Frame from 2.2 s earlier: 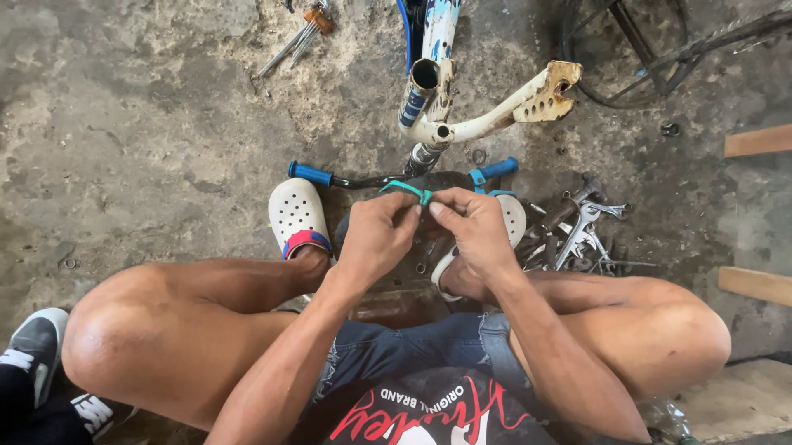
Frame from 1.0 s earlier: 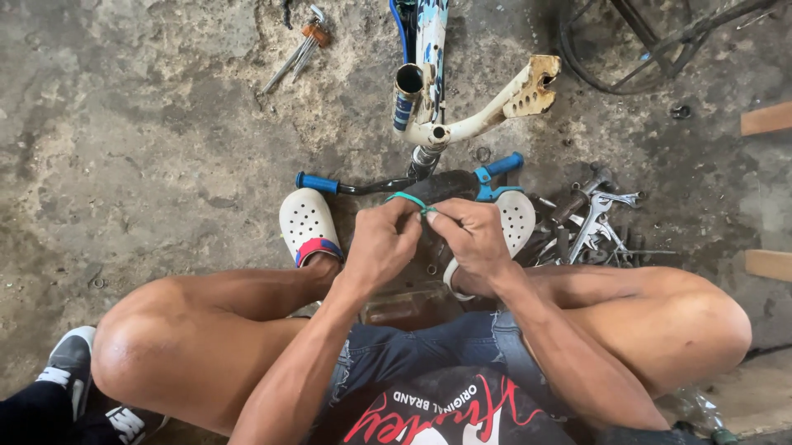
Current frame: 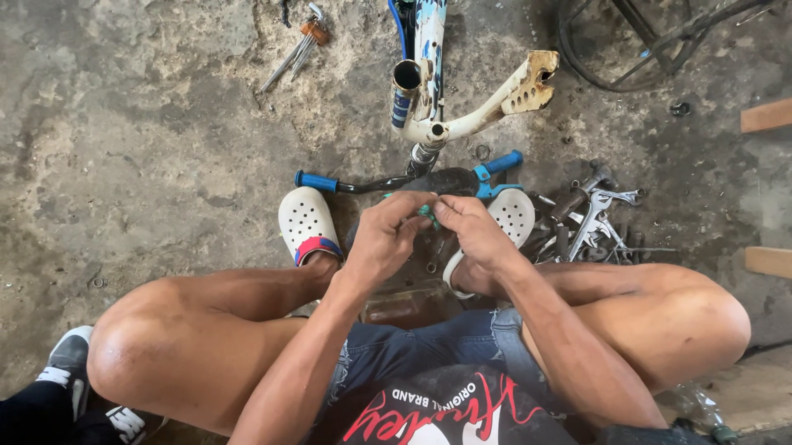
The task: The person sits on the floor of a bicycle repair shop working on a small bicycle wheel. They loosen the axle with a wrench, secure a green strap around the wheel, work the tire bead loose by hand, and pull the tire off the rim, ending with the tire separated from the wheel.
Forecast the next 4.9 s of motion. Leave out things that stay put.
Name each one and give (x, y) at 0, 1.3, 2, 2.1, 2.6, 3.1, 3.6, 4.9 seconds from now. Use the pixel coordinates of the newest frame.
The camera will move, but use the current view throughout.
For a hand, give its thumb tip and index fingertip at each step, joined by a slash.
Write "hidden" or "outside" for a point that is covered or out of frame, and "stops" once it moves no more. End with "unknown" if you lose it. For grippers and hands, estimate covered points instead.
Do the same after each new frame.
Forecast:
green rubber strap: (423, 211) (409, 189) (401, 195) (399, 195) (427, 212) (421, 211) (420, 211) (412, 215)
small bicycle wheel with black tire: (421, 220) (423, 218) (422, 217) (423, 217) (432, 208) stops
left hand: (422, 221)/(428, 192) (412, 212)/(418, 201) (414, 222)/(415, 217) (413, 227)/(413, 223) (422, 214)/(424, 212) (414, 211)/(418, 209) (415, 216)/(417, 209) (405, 218)/(397, 219)
right hand: (435, 206)/(423, 218) (433, 214)/(435, 201) (429, 224)/(426, 214) (429, 229)/(425, 217) (446, 223)/(441, 206) (430, 219)/(428, 204) (431, 223)/(427, 199) (419, 226)/(417, 211)

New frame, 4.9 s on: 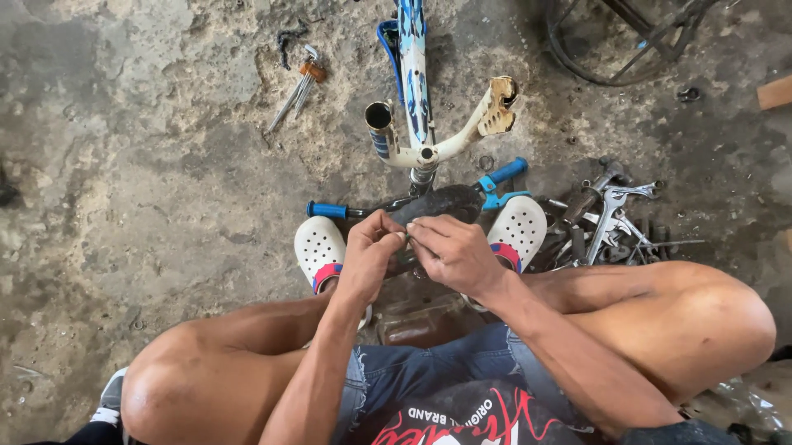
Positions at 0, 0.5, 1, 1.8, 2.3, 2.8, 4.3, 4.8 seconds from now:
left hand: (401, 237)/(393, 240) (400, 243)/(399, 244) (401, 253)/(395, 257) (399, 252)/(395, 255) (402, 236)/(396, 229) (409, 238)/(409, 229) stops
right hand: (413, 245)/(407, 232) (412, 240)/(408, 230) (417, 253)/(409, 244) (418, 267)/(410, 253) (419, 240)/(414, 228) (429, 235)/(423, 225) (432, 243)/(428, 234) (428, 244)/(426, 235)

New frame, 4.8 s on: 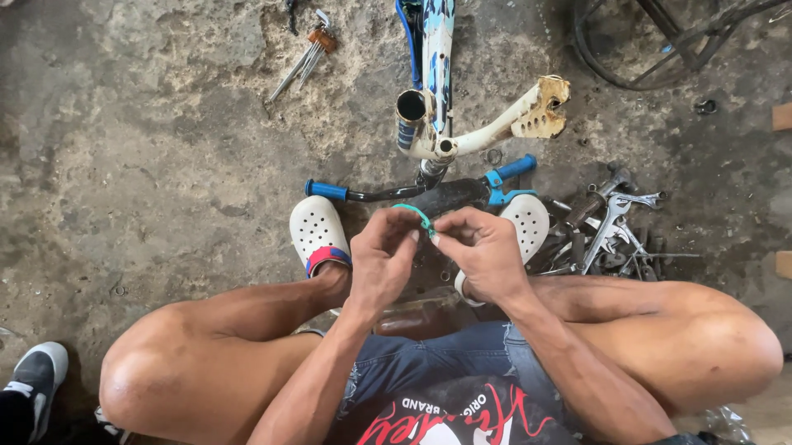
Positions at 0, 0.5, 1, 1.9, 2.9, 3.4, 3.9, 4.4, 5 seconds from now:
green rubber strap: (422, 218) (421, 226) (409, 230) (421, 240) (420, 243) (419, 247) (425, 244) (366, 234) (370, 235)
small bicycle wheel with black tire: (431, 220) (428, 221) (422, 222) (416, 224) (408, 223) stops
left hand: (416, 232)/(415, 217) (415, 235)/(414, 230) (403, 252)/(410, 243) (404, 247)/(401, 237) (404, 247)/(408, 234) (411, 252)/(411, 245) (416, 252)/(416, 252) (418, 258)/(416, 248) (407, 267)/(409, 256)
right hand: (437, 238)/(436, 229) (440, 233)/(445, 221) (432, 244)/(429, 249) (440, 241)/(432, 244) (430, 250)/(430, 239) (433, 243)/(430, 247) (431, 248)/(430, 245) (431, 253)/(429, 240) (439, 259)/(431, 254)

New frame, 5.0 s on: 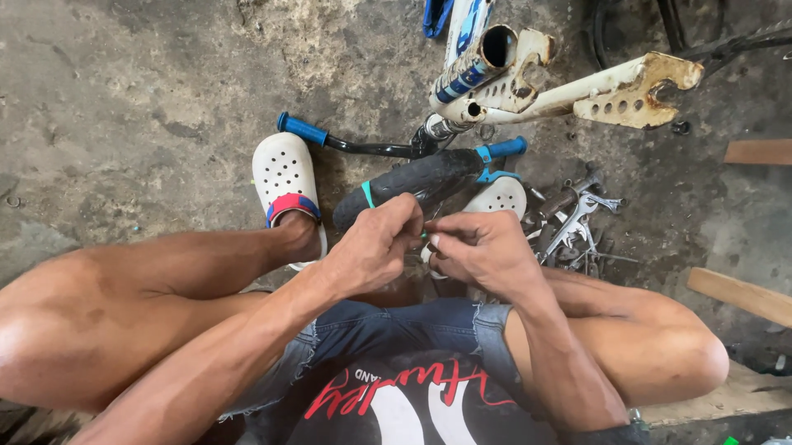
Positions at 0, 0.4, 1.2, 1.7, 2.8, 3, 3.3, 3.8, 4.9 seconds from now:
green rubber strap: (369, 195) (377, 198) (428, 232) (434, 224) (424, 229) (425, 228) (430, 225) (428, 211) (424, 220)
small bicycle wheel with black tire: (413, 195) (422, 195) (425, 197) (425, 195) (429, 196) (435, 191) (439, 194) (423, 194) (427, 198)
left hand: (404, 239)/(411, 227) (396, 243)/(413, 232) (415, 238)/(420, 210) (426, 235)/(431, 211) (390, 233)/(414, 228) (402, 231)/(416, 229) (425, 239)/(426, 206) (400, 235)/(407, 227) (426, 232)/(411, 232)
right hand: (438, 236)/(428, 230) (437, 244)/(431, 237) (448, 234)/(452, 229) (445, 224)/(441, 207) (432, 234)/(428, 229) (434, 230)/(430, 225) (444, 229)/(439, 232) (439, 225)/(442, 219) (435, 228)/(429, 221)

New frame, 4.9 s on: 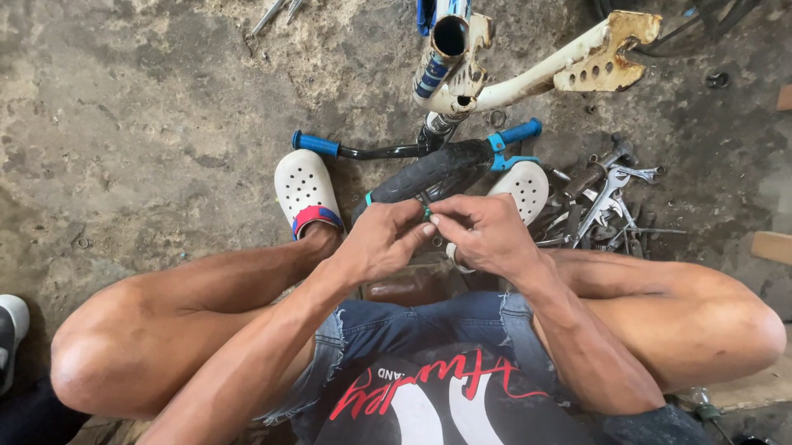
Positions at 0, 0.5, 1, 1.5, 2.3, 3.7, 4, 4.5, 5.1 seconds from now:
green rubber strap: (427, 213) (430, 236) (438, 207) (437, 193) (444, 194) (444, 198) (439, 205) (436, 204) (390, 185)
small bicycle wheel with black tire: (427, 190) (438, 193) (448, 195) (444, 185) (453, 181) (450, 182) (449, 181) (450, 184) (442, 183)
left hand: (429, 224)/(416, 225) (443, 262)/(422, 262) (426, 214)/(433, 229) (429, 203)/(426, 218) (432, 193)/(433, 194) (436, 206)/(439, 194) (433, 214)/(433, 209) (426, 204)/(427, 204) (435, 221)/(440, 207)
right hand: (438, 219)/(432, 212) (439, 221)/(431, 204) (457, 204)/(444, 192) (447, 203)/(438, 185) (457, 187)/(453, 205) (454, 199)/(451, 192) (451, 209)/(446, 203) (456, 199)/(453, 197) (445, 214)/(439, 226)

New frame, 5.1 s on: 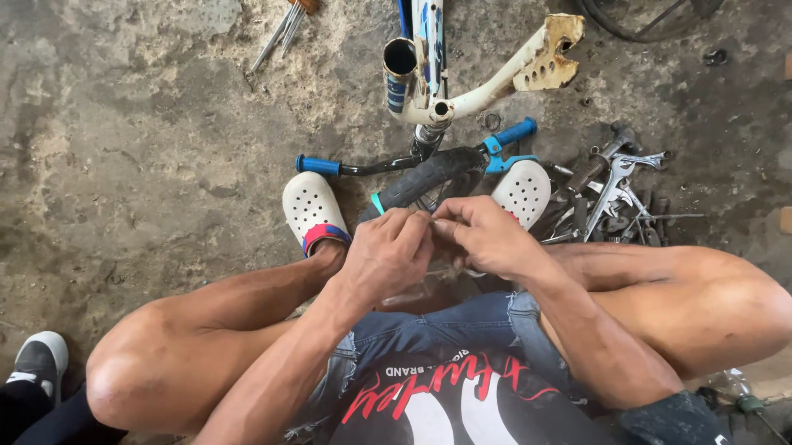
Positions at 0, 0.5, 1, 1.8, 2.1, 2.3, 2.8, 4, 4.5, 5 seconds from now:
green rubber strap: (377, 203) (378, 205) (426, 220) (431, 214) (433, 220) (431, 204) (427, 203) (429, 229) (432, 214) (419, 211)
left hand: (424, 233)/(425, 219) (429, 242)/(420, 235) (415, 228)/(416, 219) (419, 220)/(419, 214) (426, 227)/(423, 223) (421, 218)/(417, 214) (418, 217)/(415, 209) (415, 226)/(397, 212) (424, 226)/(423, 212) (407, 214)/(406, 206)
right hand: (434, 224)/(431, 236) (454, 243)/(447, 232) (434, 222)/(432, 214) (444, 208)/(440, 201) (439, 214)/(437, 205) (438, 205)/(446, 196) (436, 215)/(436, 206) (431, 212)/(434, 213) (443, 202)/(442, 196) (429, 219)/(432, 205)

